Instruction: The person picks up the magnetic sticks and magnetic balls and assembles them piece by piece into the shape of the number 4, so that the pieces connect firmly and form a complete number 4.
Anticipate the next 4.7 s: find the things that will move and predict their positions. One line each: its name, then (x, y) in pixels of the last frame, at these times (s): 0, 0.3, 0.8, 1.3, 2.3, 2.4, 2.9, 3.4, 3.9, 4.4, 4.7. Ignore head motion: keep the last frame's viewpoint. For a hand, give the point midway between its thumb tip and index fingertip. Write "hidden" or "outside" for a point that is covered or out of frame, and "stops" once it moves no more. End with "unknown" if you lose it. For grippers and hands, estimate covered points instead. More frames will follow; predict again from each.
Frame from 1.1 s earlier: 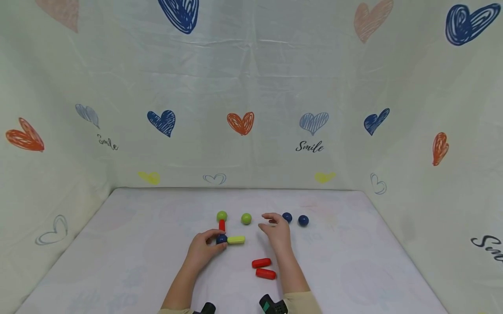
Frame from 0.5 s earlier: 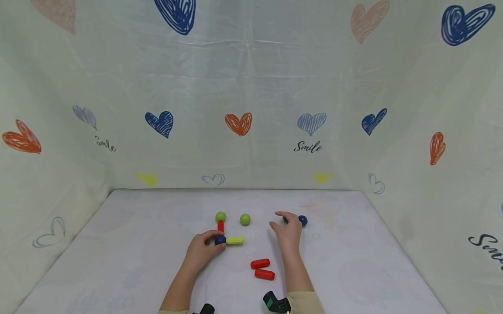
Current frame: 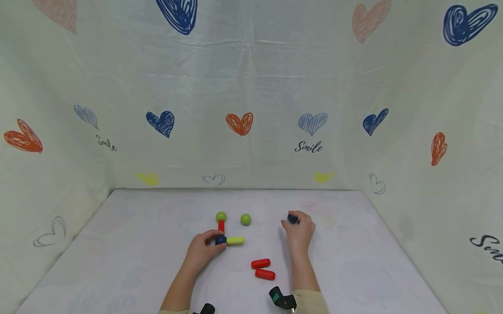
blue magnetic ball: (292, 218) (293, 217) (293, 217) (293, 217) (292, 218) (292, 218) (278, 216) (268, 218) (259, 226) (257, 233) (255, 235)
right hand: (284, 219) (291, 218) (291, 219) (292, 219) (292, 218) (291, 218) (277, 216) (267, 218) (257, 225) (252, 233) (250, 237)

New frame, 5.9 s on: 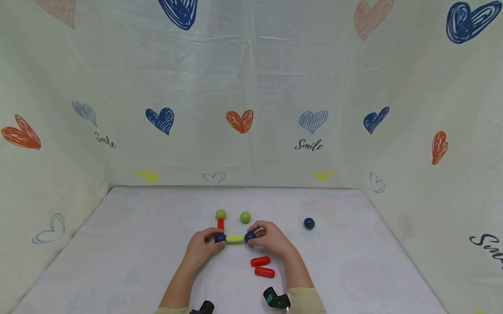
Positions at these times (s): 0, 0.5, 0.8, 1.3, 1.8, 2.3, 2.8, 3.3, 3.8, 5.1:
magnetic stick-and-ball assembly: (228, 239) (226, 240) (223, 243) (218, 247) stops
blue magnetic ball: (250, 237) (247, 239) (245, 242) (239, 247) stops
red magnetic stick: (260, 261) (260, 261) (260, 261) (260, 261) (260, 261) (260, 261) (260, 261) (259, 262) (258, 261) (259, 249)
left hand: (221, 241) (219, 242) (217, 245) (210, 250) stops
right hand: (245, 240) (243, 242) (240, 245) (234, 250) (234, 249) (245, 250) (251, 258) (252, 262) (252, 264) (250, 250)

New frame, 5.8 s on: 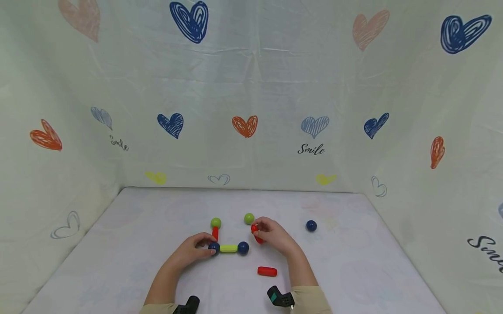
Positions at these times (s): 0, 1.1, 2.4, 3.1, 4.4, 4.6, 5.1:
red magnetic stick: (257, 234) (248, 228) (245, 232) stops
right hand: (250, 232) (243, 226) (239, 230) (239, 231) (260, 233) (268, 229) (284, 224)

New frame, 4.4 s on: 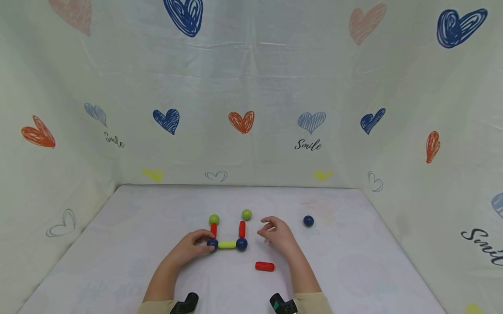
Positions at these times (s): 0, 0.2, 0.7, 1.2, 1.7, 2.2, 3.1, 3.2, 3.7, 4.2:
right hand: (257, 229) (265, 225) (281, 220) (271, 217) (259, 215) (250, 215) (242, 216) stops

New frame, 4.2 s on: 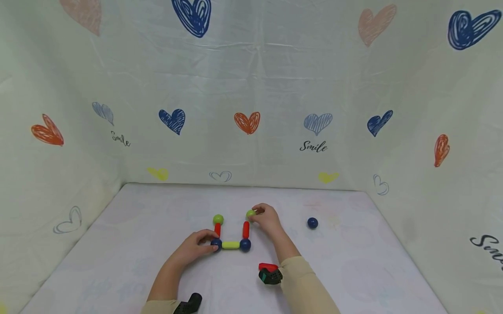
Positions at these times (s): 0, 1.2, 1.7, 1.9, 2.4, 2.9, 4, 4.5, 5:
right hand: (248, 216) (246, 214) (244, 214) (243, 215) (243, 216) (243, 217) (249, 219) (257, 223) (264, 233)

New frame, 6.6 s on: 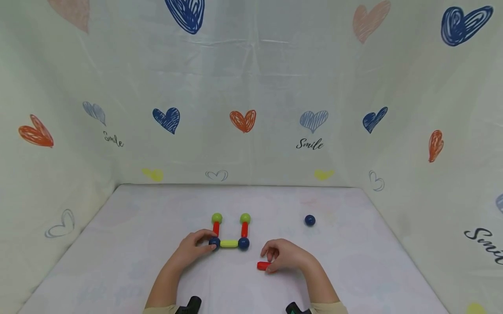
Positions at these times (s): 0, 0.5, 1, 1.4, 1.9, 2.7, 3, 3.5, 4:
red magnetic stick: (266, 266) (266, 266) (265, 264) (263, 260) (257, 257) (249, 258) stops
right hand: (262, 268) (261, 270) (260, 268) (257, 265) (251, 261) (243, 258) stops

